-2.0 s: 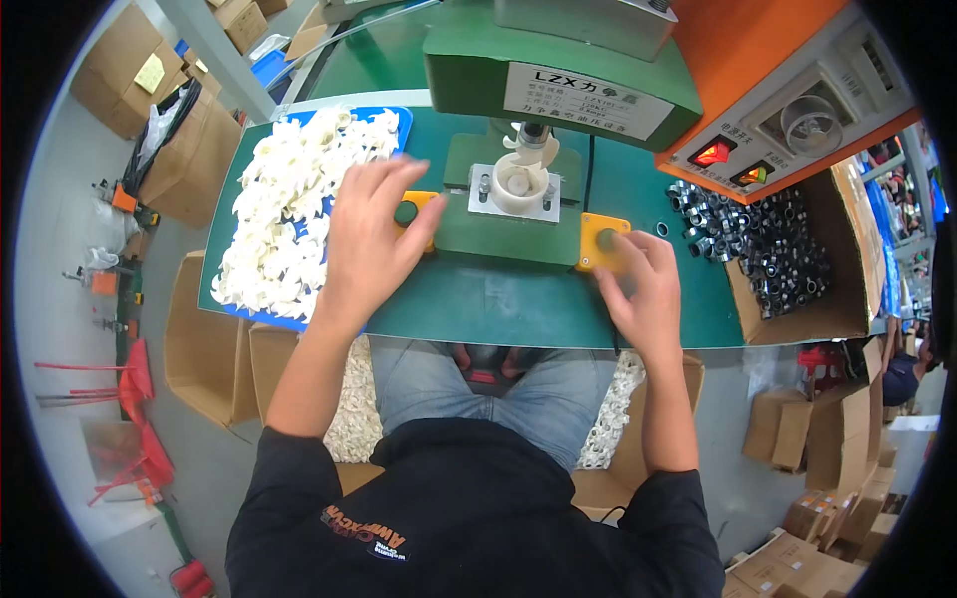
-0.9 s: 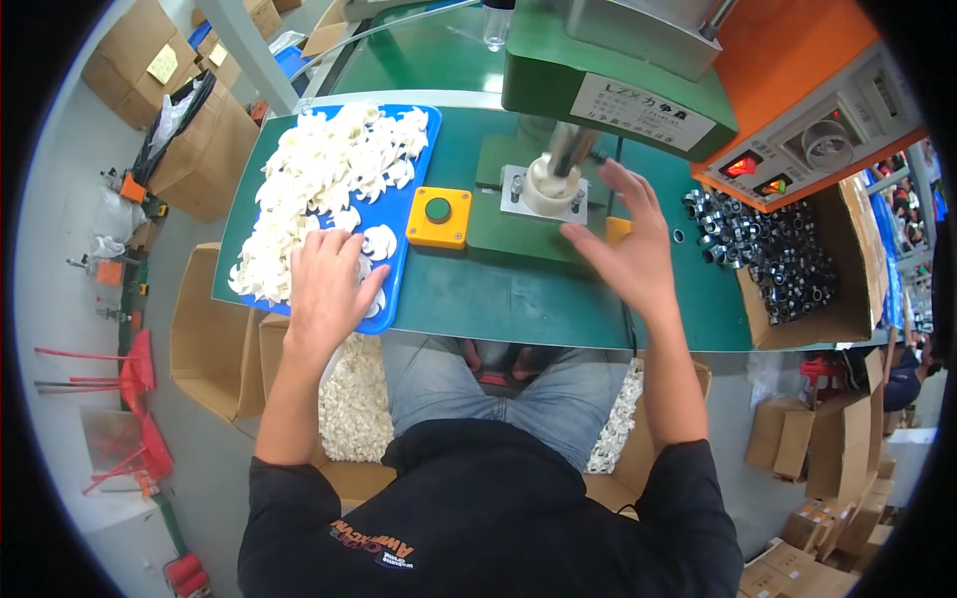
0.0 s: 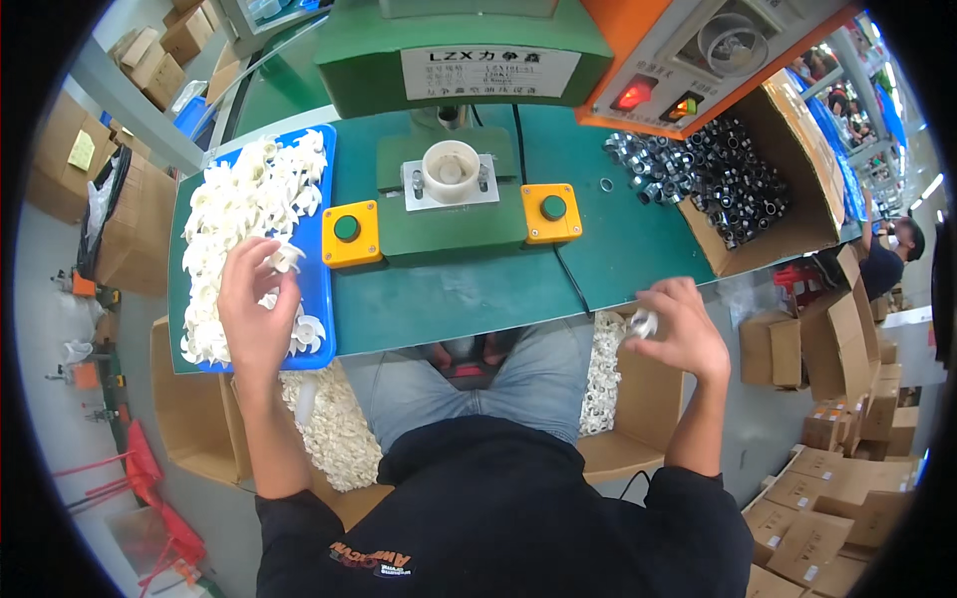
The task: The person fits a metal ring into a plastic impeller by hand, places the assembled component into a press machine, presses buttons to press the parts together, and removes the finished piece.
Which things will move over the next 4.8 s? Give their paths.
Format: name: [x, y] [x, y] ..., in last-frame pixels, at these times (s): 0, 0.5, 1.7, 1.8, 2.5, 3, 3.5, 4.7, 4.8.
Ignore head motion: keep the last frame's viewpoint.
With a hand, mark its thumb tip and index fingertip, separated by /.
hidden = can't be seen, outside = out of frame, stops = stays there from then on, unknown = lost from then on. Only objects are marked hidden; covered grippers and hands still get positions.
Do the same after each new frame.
white plastic impeller: [284, 257] [434, 238] [472, 256] [471, 253] [450, 138] stops
small metal ring: [606, 185] [606, 189] [477, 256] [477, 253] [445, 125] stops
white plastic impeller: [307, 333] [307, 333] [307, 333] [307, 333] hidden hidden hidden [291, 307] [292, 309]
left hand: [286, 274]/[278, 244] [427, 258]/[417, 202] [475, 274]/[475, 208] [473, 270]/[472, 206] [455, 148]/[426, 112] [454, 144]/[424, 117] [358, 260]/[343, 223] [317, 333]/[312, 309] [311, 347]/[311, 319]
right hand: [638, 324]/[646, 286] [610, 192]/[604, 180] [496, 267]/[509, 261] [499, 266]/[505, 257] [571, 238]/[565, 223] [573, 248]/[569, 235] [552, 236]/[560, 203] [450, 182]/[493, 103] [428, 164]/[465, 107]

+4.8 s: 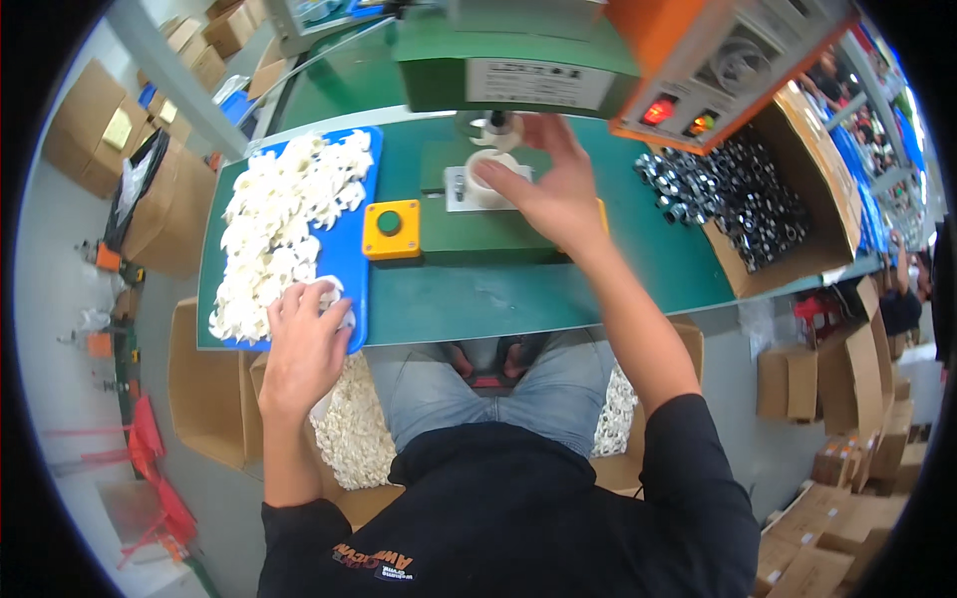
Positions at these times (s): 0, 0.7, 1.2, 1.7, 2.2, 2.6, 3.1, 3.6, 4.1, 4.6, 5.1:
white plastic impeller: [330, 292] [349, 274] [427, 288] [547, 266] [523, 263] [512, 260] [501, 155] [502, 141] stops
small metal ring: hidden hidden hidden [568, 273] [536, 266] [526, 260] [498, 143] [499, 129] stops
left hand: [342, 333]/[346, 306] [347, 287]/[352, 278] [417, 301]/[422, 272] [537, 270]/[541, 253] [524, 279]/[523, 256] [513, 271]/[511, 253] [416, 248]/[423, 226] [387, 259]/[376, 232] [403, 263]/[398, 224] [337, 272]/[325, 241] [342, 303]/[325, 264]
right hand: [476, 168]/[512, 119] [671, 316]/[686, 287] [657, 211]/[667, 203] [570, 292]/[585, 276] [548, 292]/[552, 274] [537, 286]/[540, 263] [489, 171]/[506, 138] [502, 163]/[521, 125] [578, 257]/[591, 221] [567, 245]/[585, 204] [483, 179]/[514, 116]

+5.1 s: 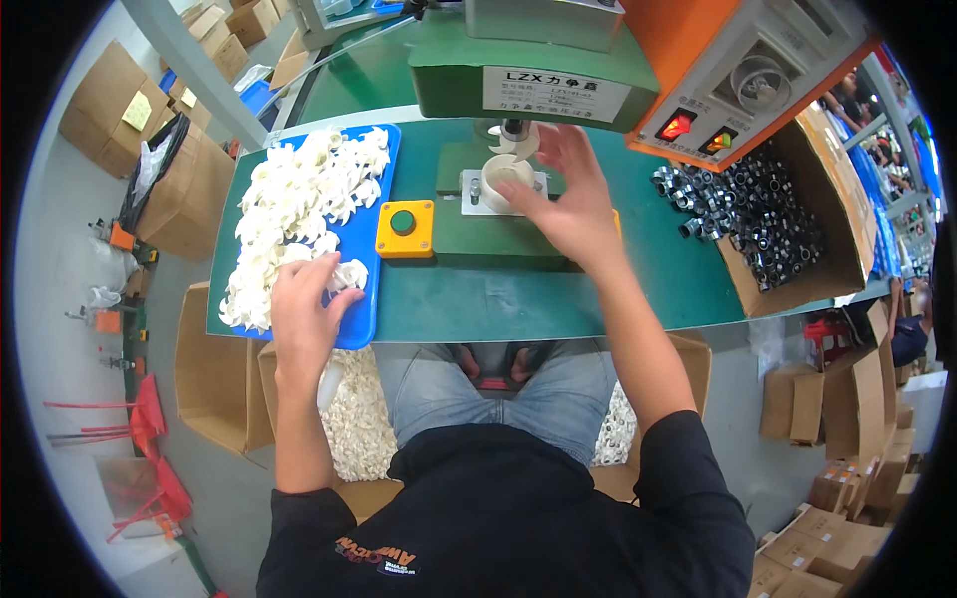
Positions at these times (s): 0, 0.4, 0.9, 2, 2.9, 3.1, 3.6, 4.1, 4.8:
white plastic impeller: [514, 144] [505, 139] [579, 214] hidden hidden hidden hidden hidden hidden
small metal ring: [514, 130] [504, 128] [582, 215] hidden hidden hidden hidden hidden hidden
white plastic impeller: [348, 277] [373, 269] [427, 268] [471, 282] [520, 293] [527, 289] [535, 297] [527, 298] [507, 174]
small metal ring: hidden hidden hidden [714, 215] [666, 229] [651, 234] [553, 295] [544, 297] [506, 163]
left hand: [352, 298]/[338, 258] [387, 286]/[369, 237] [438, 292]/[426, 237] [477, 311]/[467, 255] [524, 322]/[522, 262] [534, 318]/[527, 257] [550, 326]/[539, 260] [544, 327]/[533, 268] [521, 194]/[489, 155]
right hand: [497, 183]/[532, 121] [478, 152]/[502, 125] [565, 235]/[581, 196] [700, 210]/[706, 207] [624, 260]/[630, 253] [646, 252]/[652, 248] [560, 314]/[555, 283] [554, 316]/[547, 288] [603, 261]/[626, 189]

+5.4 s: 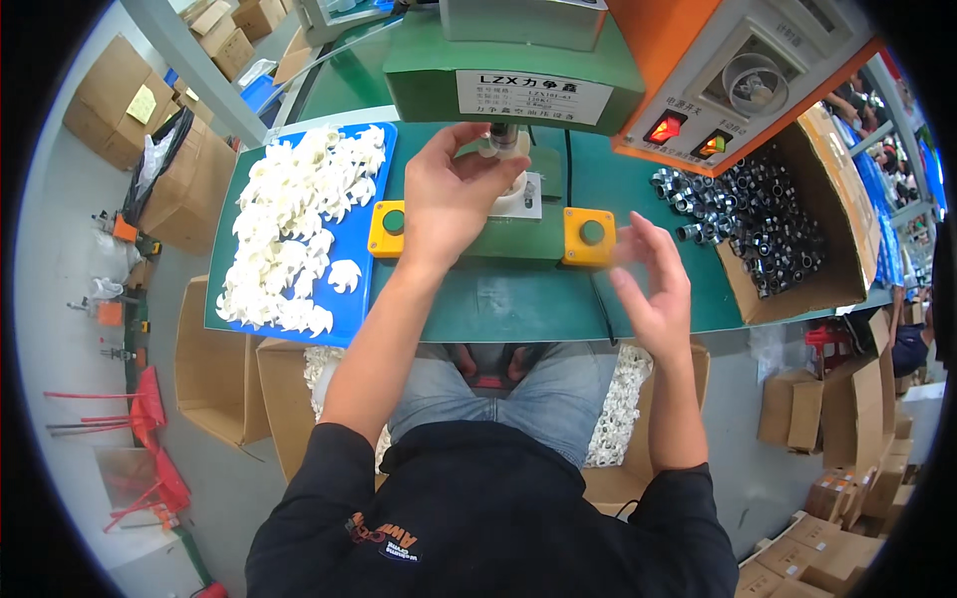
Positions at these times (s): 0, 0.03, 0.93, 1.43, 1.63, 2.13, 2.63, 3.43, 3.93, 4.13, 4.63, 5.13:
white plastic impeller: [505, 147] [507, 146] [502, 145] [501, 176] [501, 176] [501, 176] [506, 154] hidden hidden hidden hidden hidden
small metal ring: [502, 136] [504, 136] [500, 133] [501, 163] [501, 163] [501, 163] [501, 142] hidden hidden hidden hidden hidden
white plastic impeller: [344, 275] [344, 275] [344, 275] [344, 275] [344, 275] [344, 275] [344, 275] [387, 262] [516, 291] [518, 287] [508, 276] [505, 144]
small metal ring: [628, 248] [628, 248] [628, 248] [628, 248] [628, 248] [628, 248] [628, 248] [628, 249] [526, 290] [532, 289] [518, 275] [507, 131]
left hand: [518, 159]/[488, 127] [518, 160]/[488, 128] [507, 159]/[487, 124] [423, 247]/[411, 209] [414, 252]/[406, 213] [341, 301]/[329, 278] [348, 276]/[339, 272] [388, 279]/[386, 236] [518, 312]/[529, 265] [513, 308]/[531, 266] [502, 301]/[513, 240] [391, 253]/[385, 213]
right hand: [612, 273]/[630, 214] [613, 274]/[630, 216] [600, 278]/[613, 230] [589, 271]/[604, 238] [590, 268]/[605, 237] [526, 229]/[552, 172] [483, 160]/[509, 128] [628, 254]/[629, 241] [533, 311]/[539, 299] [540, 311]/[543, 298] [523, 300]/[529, 265] [503, 153]/[517, 136]

